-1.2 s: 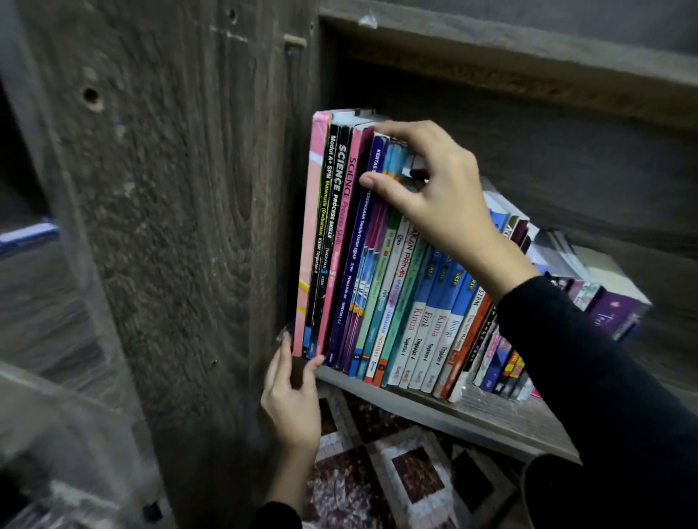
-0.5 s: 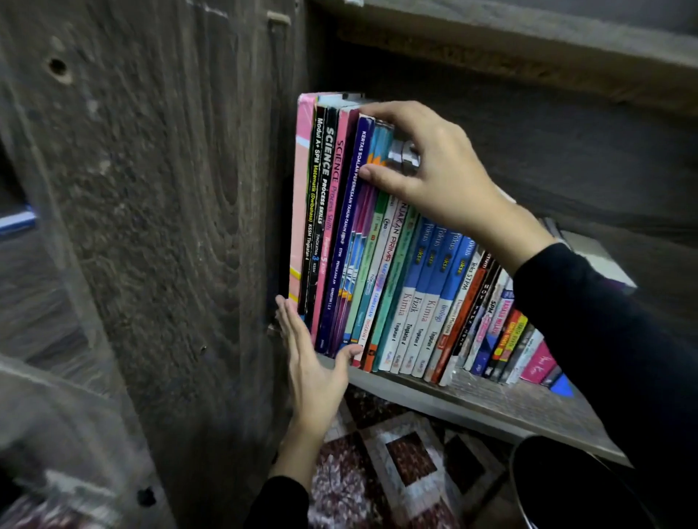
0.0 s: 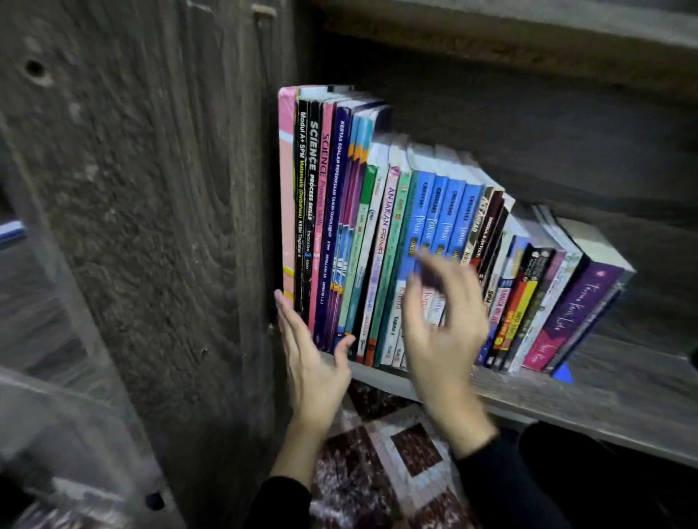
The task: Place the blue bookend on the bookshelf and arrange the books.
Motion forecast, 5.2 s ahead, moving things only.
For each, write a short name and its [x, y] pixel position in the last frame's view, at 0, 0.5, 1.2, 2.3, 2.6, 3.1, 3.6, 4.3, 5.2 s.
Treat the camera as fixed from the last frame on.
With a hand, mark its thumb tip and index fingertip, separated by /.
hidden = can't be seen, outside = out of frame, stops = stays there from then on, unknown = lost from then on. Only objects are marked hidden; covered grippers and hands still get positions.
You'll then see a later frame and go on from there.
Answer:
bunch of small colourful paperbacks: [521, 302] [521, 302] [521, 302] [521, 302] [521, 302] [521, 302] [521, 302] [521, 302] [502, 287]
bunch of blue and dark textbooks: [445, 245] [445, 245] [445, 245] [458, 268] [449, 268] [463, 274] [450, 270] [453, 272] [430, 260]
bunch of tall workbooks: [327, 224] [328, 224] [325, 215] [326, 204] stops
left hand: [347, 332]/[279, 291] [348, 335]/[283, 287] [362, 290]/[272, 249] [422, 210]/[431, 160] [433, 204]/[431, 165] [468, 215]/[462, 145] [464, 210]/[468, 158] [505, 242]/[484, 154] [494, 295]/[476, 246]
right hand: [417, 277]/[417, 252] [366, 368]/[370, 347] [352, 362]/[352, 339] [383, 370]/[404, 342] [375, 362]/[391, 343] [431, 363]/[456, 340] [408, 369]/[420, 354] [448, 349]/[457, 333] [498, 354]/[524, 336]

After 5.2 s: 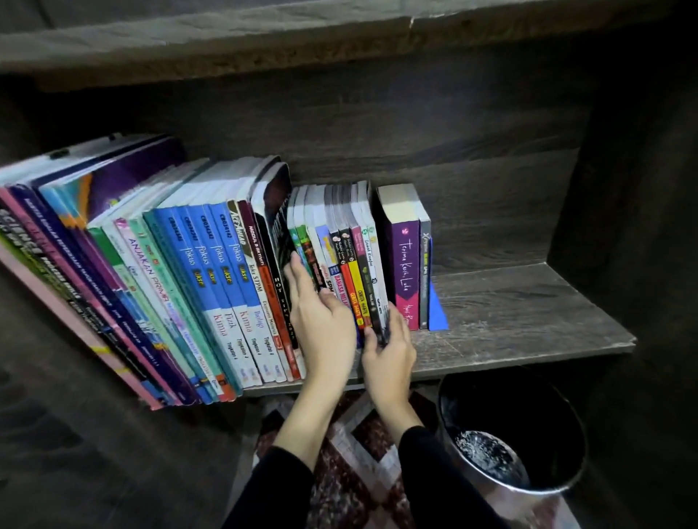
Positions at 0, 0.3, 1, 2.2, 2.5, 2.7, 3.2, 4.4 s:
blue bookend: [437, 314] [437, 314] [431, 287] [415, 290] [417, 291] [418, 295] [419, 314] [419, 314]
thick purple book: [406, 266] [406, 266] [405, 270] [381, 270] stops
thin grey book: [425, 273] [425, 273] [425, 269] [401, 268] stops
bunch of small colourful paperbacks: [341, 273] [340, 270] [337, 271] [330, 270] [325, 271] [330, 275] [331, 286] [331, 286]
left hand: [319, 288]/[289, 249] [332, 286]/[299, 241] [367, 268]/[337, 194] [372, 321]/[334, 260] [366, 316]/[336, 262] [356, 316]/[335, 266] [287, 334]/[242, 297] [208, 363]/[179, 332]
right hand: [371, 331]/[391, 304] [362, 325]/[377, 305] [422, 321]/[431, 280] [401, 312]/[410, 284] [408, 312]/[412, 291] [410, 314]/[417, 304] [367, 317]/[372, 305] [287, 346]/[300, 335]

